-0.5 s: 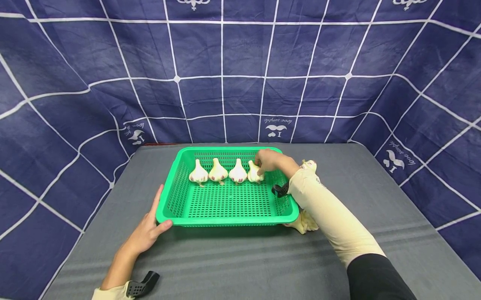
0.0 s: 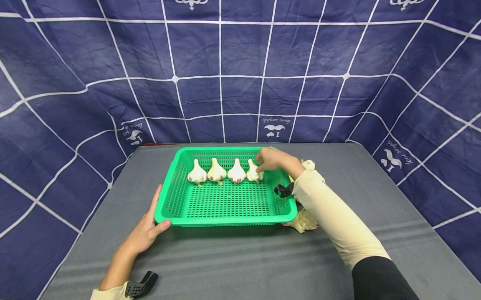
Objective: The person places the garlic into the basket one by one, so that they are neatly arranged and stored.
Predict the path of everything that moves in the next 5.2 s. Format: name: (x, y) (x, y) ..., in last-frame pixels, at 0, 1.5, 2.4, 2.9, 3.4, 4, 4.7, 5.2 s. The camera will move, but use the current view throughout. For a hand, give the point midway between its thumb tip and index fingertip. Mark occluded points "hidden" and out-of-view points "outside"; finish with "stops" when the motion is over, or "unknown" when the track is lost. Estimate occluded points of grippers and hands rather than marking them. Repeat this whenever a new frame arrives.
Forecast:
right hand: (253, 168) (265, 163) (285, 158) (295, 158) (307, 160) (309, 158) (308, 163) (308, 165)

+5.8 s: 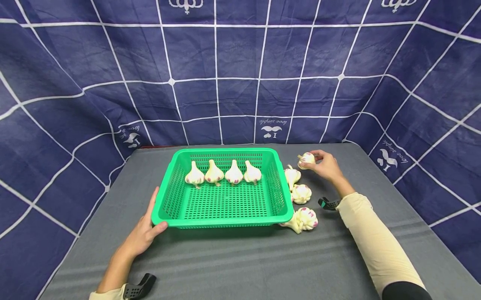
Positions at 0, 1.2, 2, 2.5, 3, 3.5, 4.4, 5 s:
white garlic bulb: (307, 160) (297, 160) (294, 157) (290, 156) (285, 154) (279, 153) (266, 153) (253, 150)
right hand: (305, 160) (292, 161) (289, 158) (285, 156) (280, 154) (274, 152) (262, 154) (249, 152)

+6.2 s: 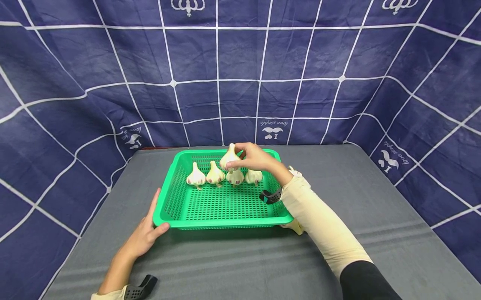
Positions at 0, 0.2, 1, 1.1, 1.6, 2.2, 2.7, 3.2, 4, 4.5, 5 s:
white garlic bulb: (229, 159) (225, 163) (208, 173) (204, 175) (194, 187) (194, 192) stops
right hand: (227, 164) (223, 167) (204, 177) (201, 179) (188, 190) (191, 194) (194, 196) (195, 199) (197, 195) (198, 196) (208, 195)

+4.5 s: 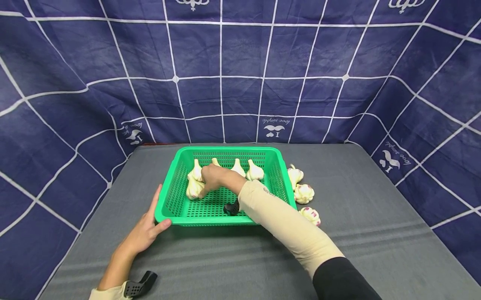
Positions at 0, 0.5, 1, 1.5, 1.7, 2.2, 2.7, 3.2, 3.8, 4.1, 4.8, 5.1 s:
right hand: (200, 193) (210, 192) (221, 188) (235, 182) (240, 182) (256, 184) (273, 193) (294, 197) (312, 213) (313, 218) (308, 223) (307, 224)

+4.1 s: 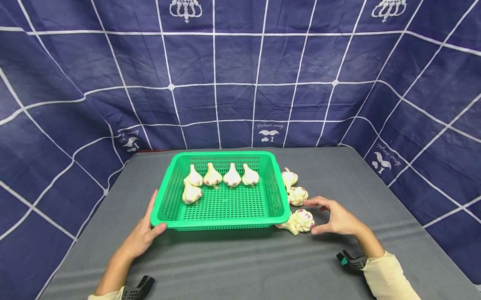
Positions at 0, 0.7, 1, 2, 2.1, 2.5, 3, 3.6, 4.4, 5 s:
purple-streaked garlic bulb: (303, 220) (303, 220) (303, 221) (316, 212) (316, 210) (314, 205) (308, 198) (290, 189) (268, 185) (261, 183)
right hand: (306, 219) (303, 225) (301, 225) (313, 217) (314, 216) (312, 209) (305, 205) (288, 195) (266, 192) (258, 190)

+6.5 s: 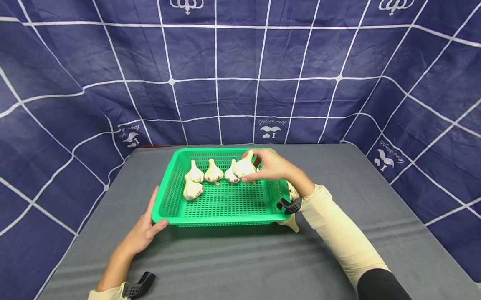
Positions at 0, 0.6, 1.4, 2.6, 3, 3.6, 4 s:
purple-streaked garlic bulb: (244, 167) (234, 162) (224, 165) (215, 172) (214, 177) (212, 186) (213, 187)
right hand: (240, 172) (228, 166) (218, 170) (211, 175) (207, 179) (207, 186) (210, 189)

